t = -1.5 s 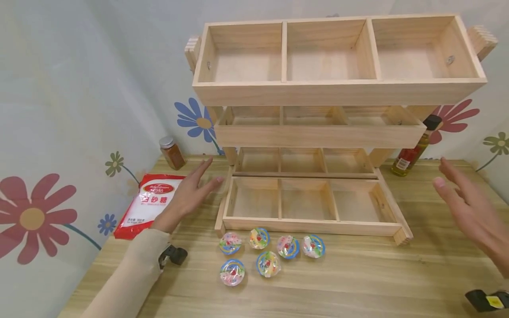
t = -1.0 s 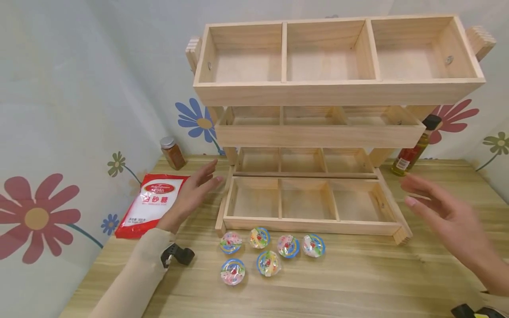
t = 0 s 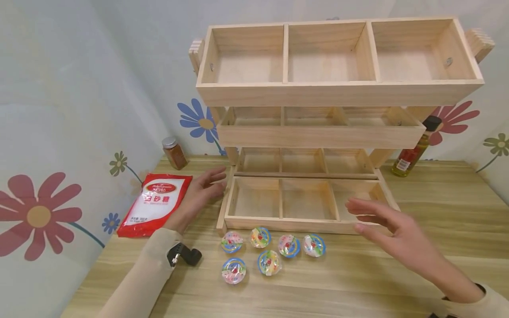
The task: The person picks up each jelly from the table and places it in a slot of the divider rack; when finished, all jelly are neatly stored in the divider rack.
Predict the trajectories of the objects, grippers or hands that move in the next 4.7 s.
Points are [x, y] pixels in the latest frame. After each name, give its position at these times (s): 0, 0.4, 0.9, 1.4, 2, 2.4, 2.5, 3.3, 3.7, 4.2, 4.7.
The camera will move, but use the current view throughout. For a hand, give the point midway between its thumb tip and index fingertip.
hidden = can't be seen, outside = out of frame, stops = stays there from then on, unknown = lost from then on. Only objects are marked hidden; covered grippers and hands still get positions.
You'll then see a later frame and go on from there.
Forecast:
pale jelly cup: [314, 246] [314, 246] [314, 246] [314, 246] [313, 245] [313, 245] [313, 245] [310, 221] [289, 205] [268, 194] [252, 193]
right hand: [345, 213] [331, 218] [317, 231] [309, 237] [306, 243] [306, 243] [305, 243] [300, 222] [281, 206] [260, 194] [246, 192]

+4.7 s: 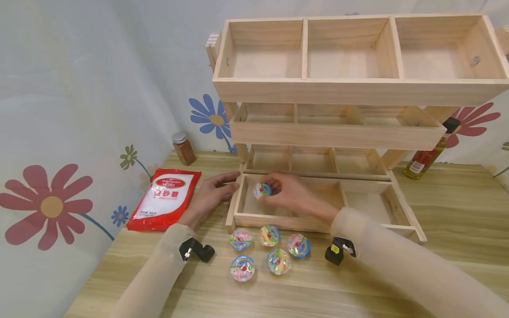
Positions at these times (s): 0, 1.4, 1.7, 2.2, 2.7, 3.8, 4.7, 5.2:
pale jelly cup: [262, 191] [255, 185] stops
right hand: [256, 190] [248, 186] [248, 187] [250, 186] [262, 185] [287, 229] [285, 242] [286, 242]

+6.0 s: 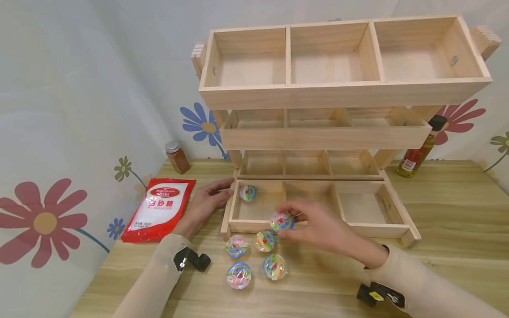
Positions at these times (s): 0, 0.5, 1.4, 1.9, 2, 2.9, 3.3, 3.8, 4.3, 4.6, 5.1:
pink jelly cup: [282, 222] [260, 208] [251, 207] [249, 210] [249, 209] [244, 211] stops
right hand: [272, 222] [252, 207] [242, 207] [241, 209] [240, 209] [238, 209] [241, 208] [251, 205] [259, 220] [264, 235] [266, 246]

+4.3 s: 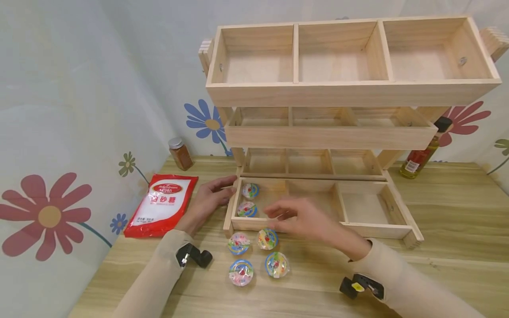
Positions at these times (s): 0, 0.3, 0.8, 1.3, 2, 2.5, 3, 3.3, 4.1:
yellow jelly cup: [277, 265] [277, 265] [277, 265] [277, 265] [276, 265] [277, 267] [278, 263] [280, 248] [296, 204]
right hand: [262, 218] [267, 233] [268, 244] [270, 253] [269, 262] [269, 265] [269, 263] [273, 247] [288, 205]

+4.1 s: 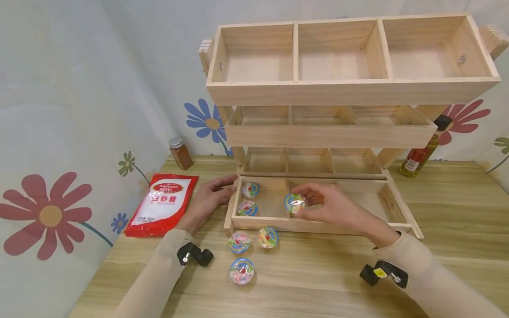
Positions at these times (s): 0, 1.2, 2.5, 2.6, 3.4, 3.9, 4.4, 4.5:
yellow jelly cup: [296, 203] [299, 193] stops
right hand: [289, 204] [292, 192] [293, 189] [294, 189] [290, 197] [273, 215] [265, 225] [264, 227]

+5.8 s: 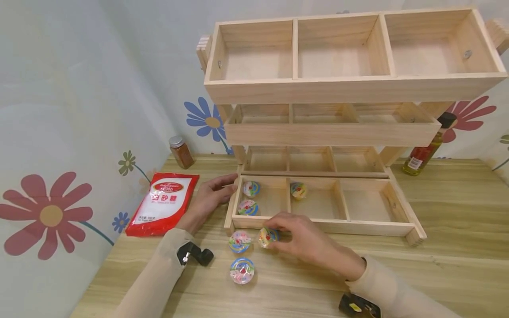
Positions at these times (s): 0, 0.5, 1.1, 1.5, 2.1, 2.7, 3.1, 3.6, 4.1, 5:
orange-yellow jelly cup: [268, 238] [267, 240] [267, 242] [267, 243] [270, 240] [286, 222] [297, 207] [301, 202] stops
right hand: [261, 235] [261, 238] [259, 241] [258, 241] [262, 239] [278, 222] [288, 207] [293, 202] stops

